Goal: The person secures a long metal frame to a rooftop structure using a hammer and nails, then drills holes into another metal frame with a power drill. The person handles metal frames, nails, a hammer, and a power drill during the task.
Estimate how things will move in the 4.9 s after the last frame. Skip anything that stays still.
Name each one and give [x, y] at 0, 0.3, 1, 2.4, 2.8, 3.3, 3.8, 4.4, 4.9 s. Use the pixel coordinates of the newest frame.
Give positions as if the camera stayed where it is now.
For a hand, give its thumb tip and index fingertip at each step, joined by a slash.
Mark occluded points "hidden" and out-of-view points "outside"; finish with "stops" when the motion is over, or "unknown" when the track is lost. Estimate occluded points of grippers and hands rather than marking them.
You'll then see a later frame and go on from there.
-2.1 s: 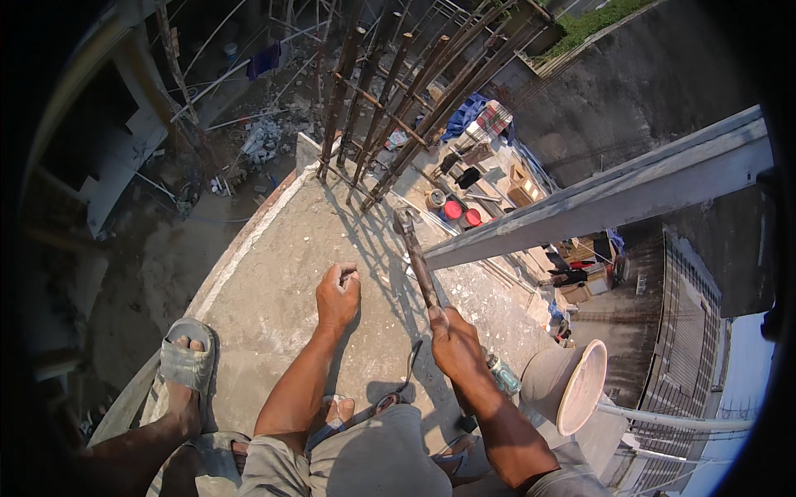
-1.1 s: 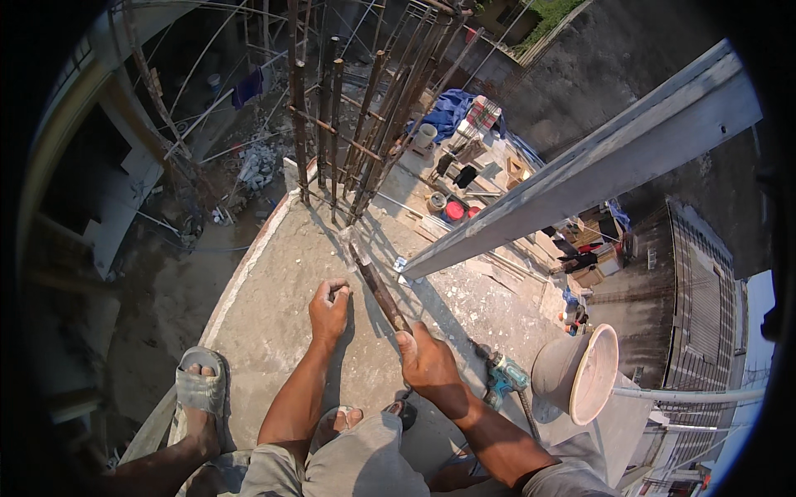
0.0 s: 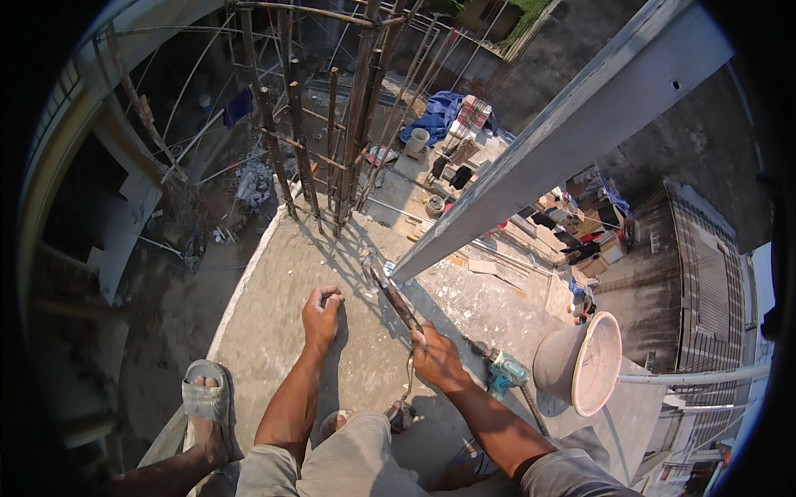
claw hammer: [398, 302] [392, 306] [436, 349] [450, 386] stops
teal cordless drill: [502, 370] [502, 370] [502, 370] [502, 370] [502, 370] [502, 370] [503, 377] [514, 384] [531, 339]
white lightweight concrete block: hidden hidden hidden [579, 489] outside [597, 484] stops
left hand: [334, 297]/[335, 292] [335, 299]/[336, 293] [406, 246]/[360, 191] [472, 49]/[493, 38] [471, 38]/[483, 17] [508, 43]/[496, 28] [541, 67]/[534, 45] [467, 54]/[480, 34] [481, 41]/[494, 25]
right hand: [407, 336]/[413, 333] [410, 341]/[419, 342] [445, 385]/[454, 383] outside/[571, 494] outside [559, 463]/[570, 456] [483, 407]/[491, 403] [492, 402]/[494, 394] [491, 384]/[502, 374]

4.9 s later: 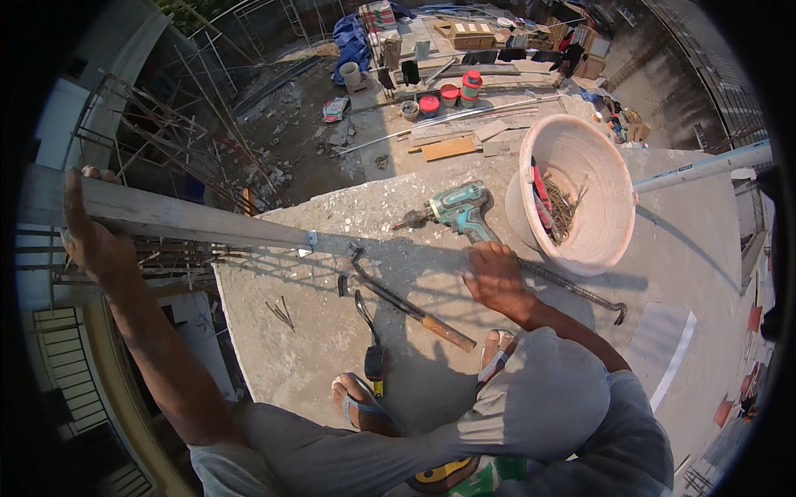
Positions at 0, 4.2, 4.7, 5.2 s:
white lightweight concrete block: [659, 354] [659, 316] [669, 323] [669, 323]
right hand: [464, 281]/[469, 263] [662, 325]/[685, 328] [557, 295]/[560, 284] [553, 293]/[555, 281]

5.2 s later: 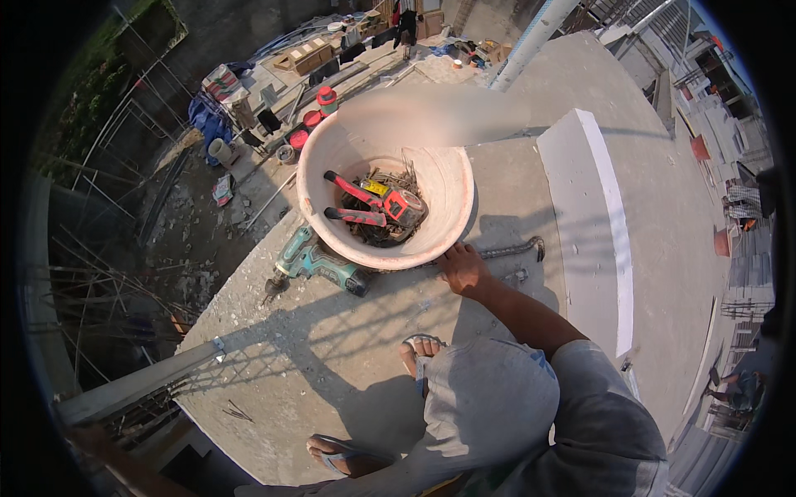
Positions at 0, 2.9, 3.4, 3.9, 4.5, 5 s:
pale pink bucket of nails and tools: [387, 189] [448, 177] [458, 169] stops
steel rebar crowbar: [466, 257] [514, 225] stops
right hand: [452, 269]/[448, 257] [503, 168]/[504, 162] [332, 276]/[323, 243] [428, 288]/[433, 263] [521, 368]/[536, 367] [611, 388]/[622, 394]

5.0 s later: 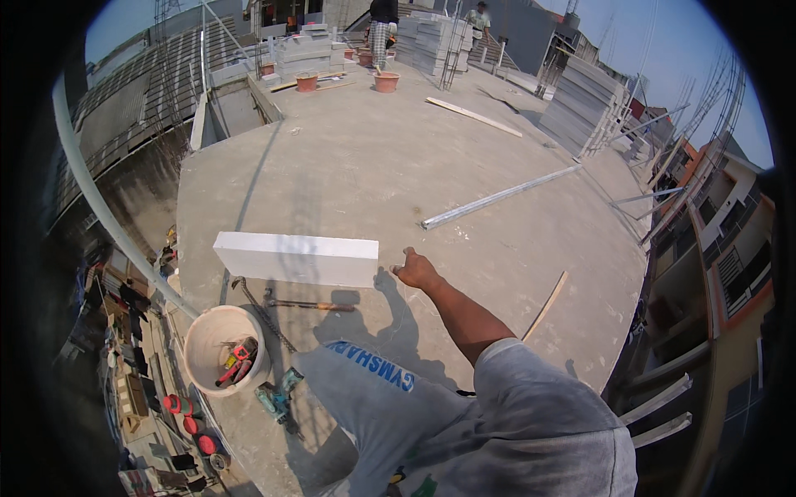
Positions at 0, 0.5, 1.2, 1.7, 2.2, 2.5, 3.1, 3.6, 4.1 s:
left hand: [295, 436]/[268, 425] [287, 446]/[258, 436] [278, 464]/[247, 457] [272, 479]/[239, 473] outside unknown
right hand: [391, 270]/[409, 253] [386, 175]/[383, 152] [311, 285]/[310, 260] [357, 435]/[356, 420] [416, 446]/[410, 437] [393, 449]/[393, 436] [384, 427]/[395, 411] [377, 425]/[387, 406] [369, 421]/[378, 398]

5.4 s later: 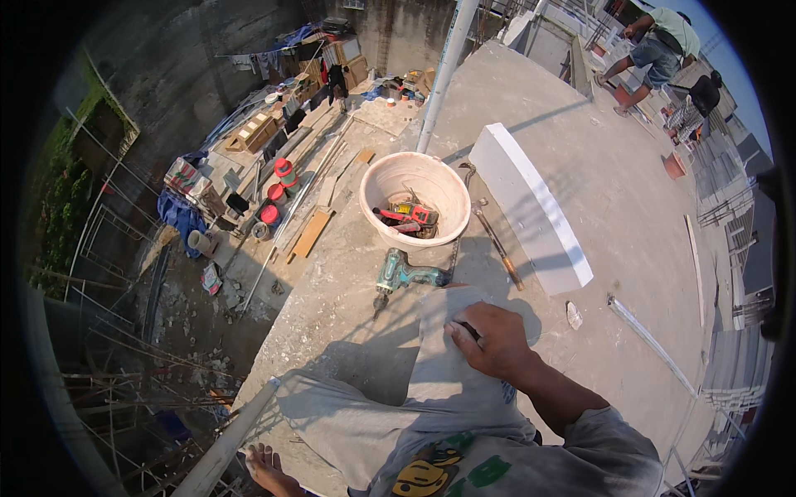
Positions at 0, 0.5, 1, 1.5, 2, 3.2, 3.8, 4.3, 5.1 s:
left hand: [245, 454]/[248, 447] [320, 404]/[305, 390] [392, 270]/[365, 279] [661, 305]/[634, 315] [703, 238]/[690, 238] [693, 151]/[688, 153] [683, 127]/[678, 129] [676, 100]/[672, 102] [683, 105]/[681, 106]
right hand: [451, 331]/[463, 327] [467, 318]/[477, 315] [574, 365]/[566, 357] [634, 435]/[628, 438] [658, 415]/[650, 429] [709, 262]/[708, 268] [709, 141]/[708, 145] [696, 155]/[696, 161] [680, 140]/[678, 143]

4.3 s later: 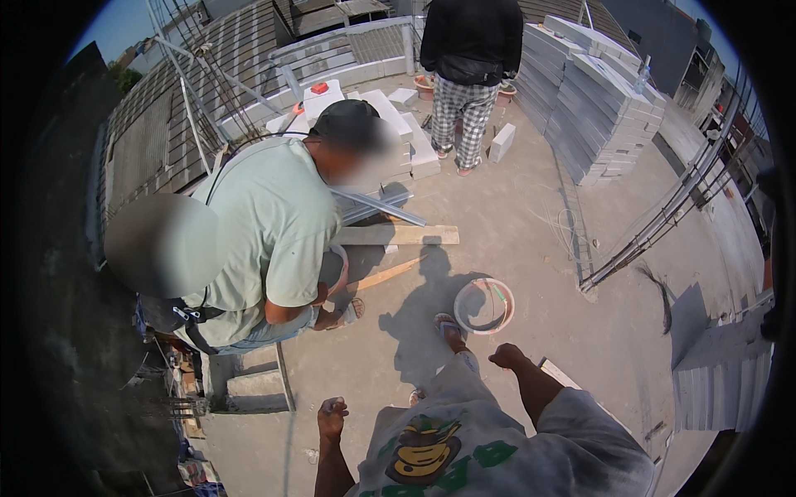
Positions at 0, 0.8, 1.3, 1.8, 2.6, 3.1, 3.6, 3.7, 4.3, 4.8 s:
bundle of short metal channels: [373, 205] [373, 205] [373, 205] [373, 205] [325, 361] outside outside outside hidden hidden
left hand: [340, 400]/[341, 400] [370, 356]/[369, 363] [385, 327]/[383, 337] [358, 310]/[345, 326] [345, 371]/[326, 380] outside outside unknown
right hand: [490, 360]/[499, 361] [456, 284]/[459, 284] [455, 265]/[460, 267] [351, 239]/[348, 231] [380, 371]/[368, 351] outside outside outside unknown

